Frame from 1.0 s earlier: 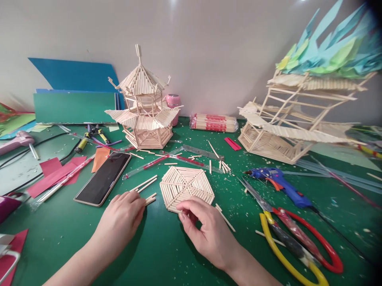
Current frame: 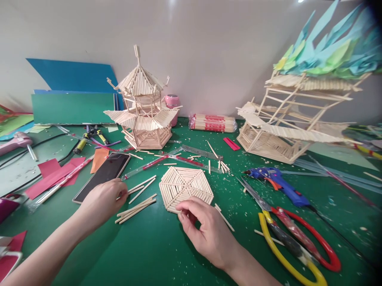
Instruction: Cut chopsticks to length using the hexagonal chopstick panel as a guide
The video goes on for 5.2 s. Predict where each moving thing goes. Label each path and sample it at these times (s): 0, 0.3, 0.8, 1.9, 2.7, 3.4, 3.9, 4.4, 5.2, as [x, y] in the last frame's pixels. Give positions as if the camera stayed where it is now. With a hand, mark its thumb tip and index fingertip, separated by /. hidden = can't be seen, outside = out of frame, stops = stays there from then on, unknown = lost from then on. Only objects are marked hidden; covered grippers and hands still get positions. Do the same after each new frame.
bunch of cut chopstick pieces: [136, 209] [136, 209] [136, 209] [143, 204] [144, 205] [145, 203] [145, 202] [139, 208] [136, 207]
small group of cut chopstick pieces: [141, 188] [147, 183] [148, 182] [143, 182] [143, 182] [143, 182] [143, 182] [143, 182] [139, 184]
left hand: [126, 192]/[124, 201] [138, 184]/[137, 193] [141, 186]/[142, 189] [143, 202]/[138, 208] [142, 204]/[136, 212] [144, 205]/[134, 213] [147, 202]/[135, 211] [140, 199]/[135, 207] [135, 187]/[131, 193]
right hand: [183, 215]/[175, 214] [183, 215]/[175, 215] [183, 215]/[175, 214] [183, 216]/[174, 216] [198, 198]/[192, 197] [198, 197]/[192, 197] [195, 199]/[189, 199] [193, 201]/[187, 200] [192, 202]/[186, 202]

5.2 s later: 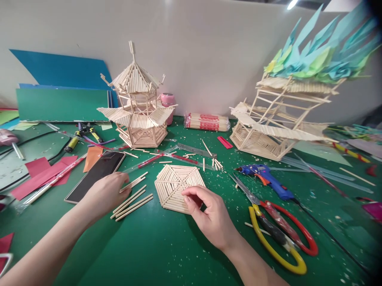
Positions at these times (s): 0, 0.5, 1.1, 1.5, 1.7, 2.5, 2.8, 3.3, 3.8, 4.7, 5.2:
plastic pack of wrapped chopsticks: [208, 122] [208, 122] [208, 122] [208, 122] [208, 122] [208, 122] [208, 122] [203, 118] [202, 121] [201, 118] [220, 82]
bunch of cut chopstick pieces: [131, 204] [136, 199] [137, 199] [139, 195] [140, 196] [138, 195] [123, 205] stops
left hand: [130, 185]/[126, 191] [139, 197]/[132, 199] [137, 200]/[133, 203] [138, 199]/[128, 204] [138, 198]/[128, 205] [145, 194]/[140, 196] [165, 190]/[165, 192] [165, 193]/[171, 191] [165, 192]/[172, 189] [165, 188]/[172, 187] [164, 189]/[170, 188]
right hand: [187, 197]/[181, 198] [186, 197]/[180, 199] [187, 196]/[181, 197] [210, 186]/[203, 185] [228, 176]/[223, 177] [204, 172]/[200, 170] [209, 160]/[208, 154] [203, 126]/[204, 120] [203, 127]/[203, 122] [205, 121]/[206, 118] [222, 94]/[221, 89]

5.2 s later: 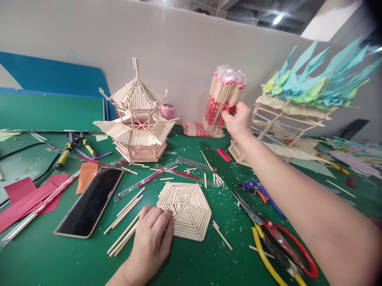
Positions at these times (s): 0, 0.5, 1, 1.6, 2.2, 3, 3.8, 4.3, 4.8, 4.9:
plastic pack of wrapped chopsticks: [223, 99] [278, 188] outside [237, 285] outside [222, 261] [215, 271] hidden hidden hidden
left hand: [170, 218]/[177, 217] [151, 218]/[158, 207] outside outside/[230, 274] outside/[250, 271] [219, 268]/[207, 229] [209, 231]/[204, 222] [229, 251]/[223, 233] [207, 229]/[195, 202] [202, 220]/[198, 205]
right hand: [225, 111]/[224, 107] [304, 163]/[294, 150] [255, 240]/[240, 212] [250, 188]/[239, 187] [282, 171]/[278, 172] outside/[213, 225] [215, 267]/[205, 227] [226, 196]/[221, 199] [239, 189]/[235, 193] [234, 195]/[229, 191]

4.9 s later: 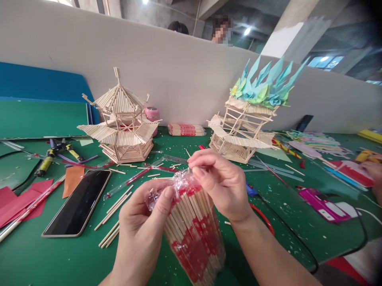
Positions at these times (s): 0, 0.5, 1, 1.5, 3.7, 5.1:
plastic pack of wrapped chopsticks: [191, 228] [204, 230] [185, 223] [187, 227] [175, 212] [175, 222]
left hand: [172, 190]/[171, 183] [174, 204]/[185, 203] [149, 175]/[150, 180] [153, 177]/[157, 181] [149, 187]/[158, 177] [145, 189]/[155, 176]
right hand: [194, 170]/[189, 167] [189, 146]/[186, 154] [207, 179]/[209, 188] [179, 179]/[175, 181] unknown

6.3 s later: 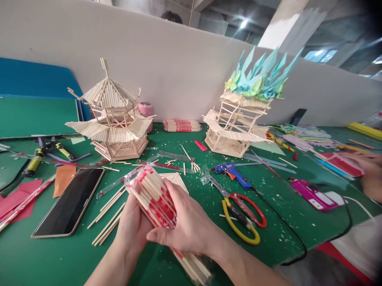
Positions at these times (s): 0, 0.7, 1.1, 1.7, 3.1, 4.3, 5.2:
plastic pack of wrapped chopsticks: [162, 214] [195, 207] [197, 164] [182, 131] [178, 143] stops
red and clear chopstick sleeve: hidden hidden hidden hidden [232, 113] [182, 185] hidden
full-length wooden chopstick: hidden hidden hidden hidden [231, 112] [183, 182] [227, 165]
full-length wooden chopstick: hidden hidden hidden hidden [230, 115] [185, 184] [226, 168]
left hand: [145, 182]/[155, 175] [163, 178]/[171, 168] [174, 164]/[178, 163] [193, 137]/[193, 138] [181, 233]/[186, 221] [166, 212]/[169, 217] unknown
right hand: [152, 232]/[161, 178] [185, 196]/[178, 178] [202, 148]/[193, 148] [177, 134]/[175, 116] [222, 113]/[211, 115] [170, 196]/[160, 207] [255, 155]/[251, 155]

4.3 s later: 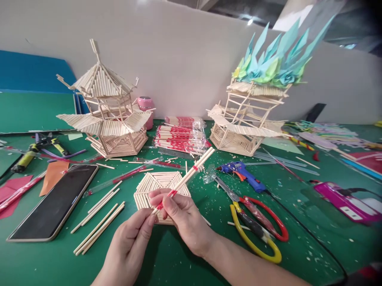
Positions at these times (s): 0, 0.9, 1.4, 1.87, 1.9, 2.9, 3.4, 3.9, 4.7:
full-length wooden chopstick: [182, 180] [235, 162] [220, 172] [198, 202] [194, 209] [156, 198] [157, 219] [144, 203] [64, 171]
full-length wooden chopstick: [184, 183] [235, 165] [220, 175] [199, 207] [195, 214] [157, 199] [160, 220] [201, 205] [196, 200]
right hand: [165, 197]/[151, 211] [271, 150]/[267, 149] [255, 146]/[249, 149] [232, 144]/[222, 160] [228, 145]/[217, 163] [229, 198]/[226, 193] [165, 190]/[165, 211] [193, 180]/[205, 195] [124, 212]/[119, 212]

